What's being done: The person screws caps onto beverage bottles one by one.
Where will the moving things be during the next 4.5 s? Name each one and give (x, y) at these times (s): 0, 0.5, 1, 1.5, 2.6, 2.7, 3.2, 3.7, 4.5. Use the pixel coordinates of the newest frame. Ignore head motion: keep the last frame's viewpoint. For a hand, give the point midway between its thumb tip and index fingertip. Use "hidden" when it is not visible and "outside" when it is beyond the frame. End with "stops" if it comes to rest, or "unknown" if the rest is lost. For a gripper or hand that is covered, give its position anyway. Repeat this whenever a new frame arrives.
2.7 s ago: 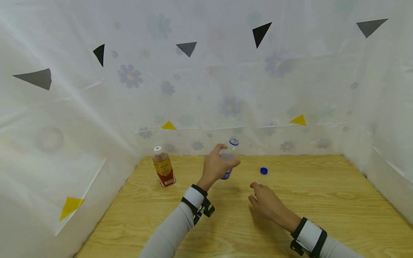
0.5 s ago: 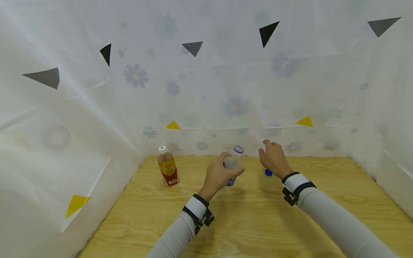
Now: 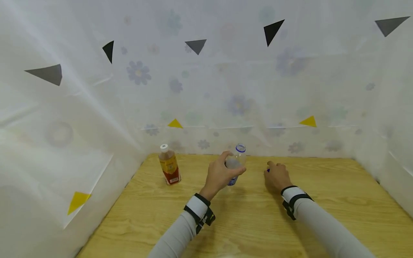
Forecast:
blue bottle cap: (268, 171) (268, 170) (268, 160) (264, 163) (262, 179) (262, 180) (258, 169) (247, 141) (245, 146)
right hand: (269, 167) (270, 170) (268, 159) (260, 162) (260, 179) (260, 181) (256, 169) (245, 142) (243, 147)

